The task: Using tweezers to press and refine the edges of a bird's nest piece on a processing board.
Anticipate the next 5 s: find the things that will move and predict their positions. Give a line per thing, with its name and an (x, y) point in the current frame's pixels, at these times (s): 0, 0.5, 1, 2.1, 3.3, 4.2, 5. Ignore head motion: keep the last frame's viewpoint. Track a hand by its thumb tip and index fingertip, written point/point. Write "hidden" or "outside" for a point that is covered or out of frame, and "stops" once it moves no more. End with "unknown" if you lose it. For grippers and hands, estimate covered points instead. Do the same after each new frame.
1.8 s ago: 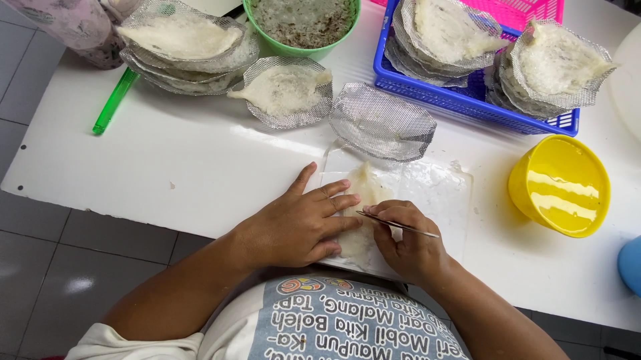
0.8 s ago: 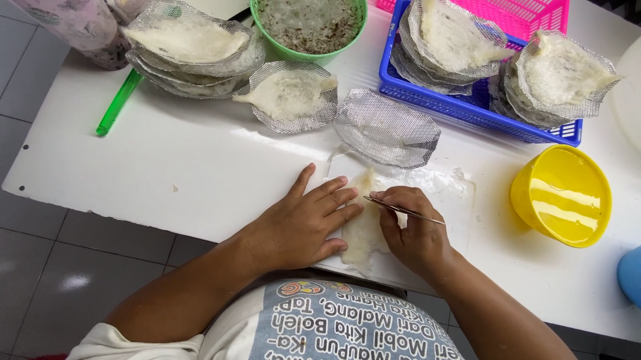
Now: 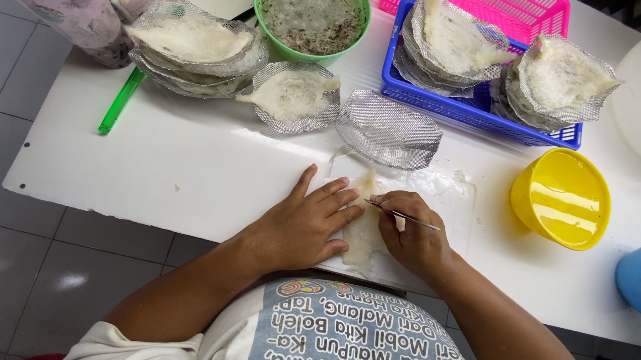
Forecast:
metal tweezers: (403, 215) (406, 214) (402, 213) (407, 217) (421, 214) (404, 212) (423, 212)
right hand: (385, 210)/(386, 205) (385, 209)/(389, 203) (383, 208)/(386, 202) (387, 209)/(389, 206) (393, 203)/(403, 206) (382, 203)/(387, 203) (396, 203)/(404, 203)

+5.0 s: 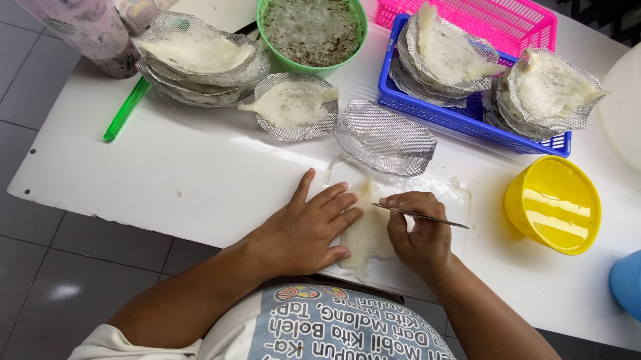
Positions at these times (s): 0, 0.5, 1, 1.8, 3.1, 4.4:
metal tweezers: (421, 216) (402, 206) (398, 206) (398, 209) (634, 210) (393, 214)
left hand: (351, 254)/(359, 211) (351, 253)/(362, 208) (350, 253)/(361, 209) (350, 253)/(361, 209) (361, 244)/(381, 206) (366, 175)/(365, 178)
right hand: (394, 208)/(402, 208) (380, 198)/(386, 196) (378, 199)/(386, 196) (379, 199)/(384, 199) (621, 204)/(624, 197) (376, 199)/(378, 196)

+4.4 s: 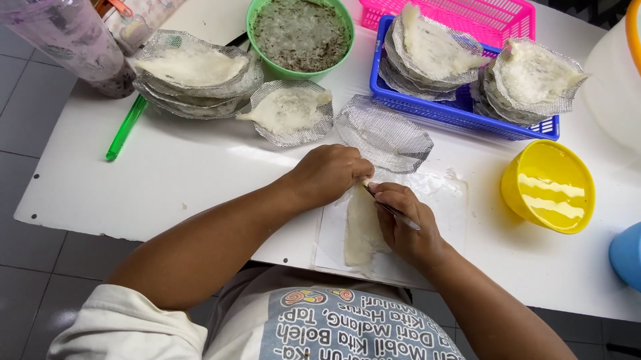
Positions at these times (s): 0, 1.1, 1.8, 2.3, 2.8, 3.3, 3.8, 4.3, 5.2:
metal tweezers: (394, 211) (398, 208) (398, 207) (403, 205) (396, 204) (400, 202) stops

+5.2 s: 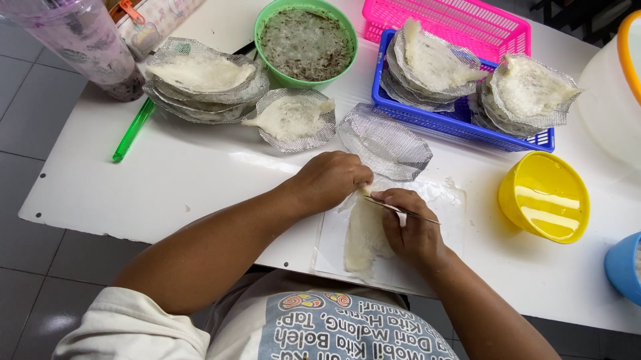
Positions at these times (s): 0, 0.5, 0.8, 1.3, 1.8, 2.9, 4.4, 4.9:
metal tweezers: (403, 210) (406, 211) (416, 219) (561, 190) (434, 191) (423, 196) stops
left hand: (362, 181)/(362, 188) (361, 181)/(363, 187) (361, 182)/(362, 187) (368, 224)/(384, 199) (377, 219)/(379, 194) stops
right hand: (385, 206)/(387, 200) (387, 205)/(389, 203) (392, 210)/(396, 210) (556, 190)/(549, 187) (407, 193)/(420, 184) (402, 192)/(411, 189) stops

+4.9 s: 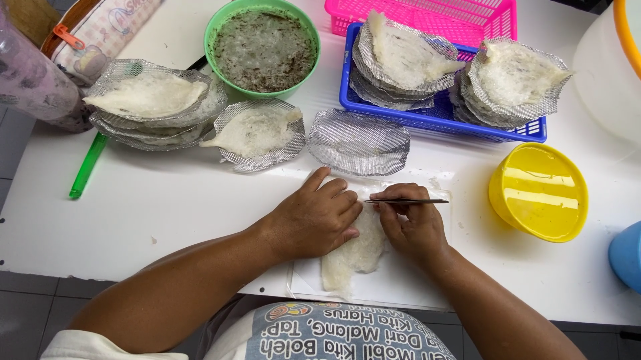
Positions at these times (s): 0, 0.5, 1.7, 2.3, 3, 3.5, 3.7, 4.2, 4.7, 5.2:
metal tweezers: (406, 201) (409, 198) (472, 226) (449, 193) (407, 194) (407, 193) (409, 194) (407, 195) (416, 194) (411, 197)
right hand: (387, 200)/(395, 195) (388, 201)/(397, 192) (425, 211)/(442, 218) (410, 197)/(428, 186) (385, 198)/(393, 189) (385, 197)/(394, 189) (388, 197)/(397, 188) (386, 198)/(395, 190) (391, 198)/(401, 190) (391, 198)/(400, 192)

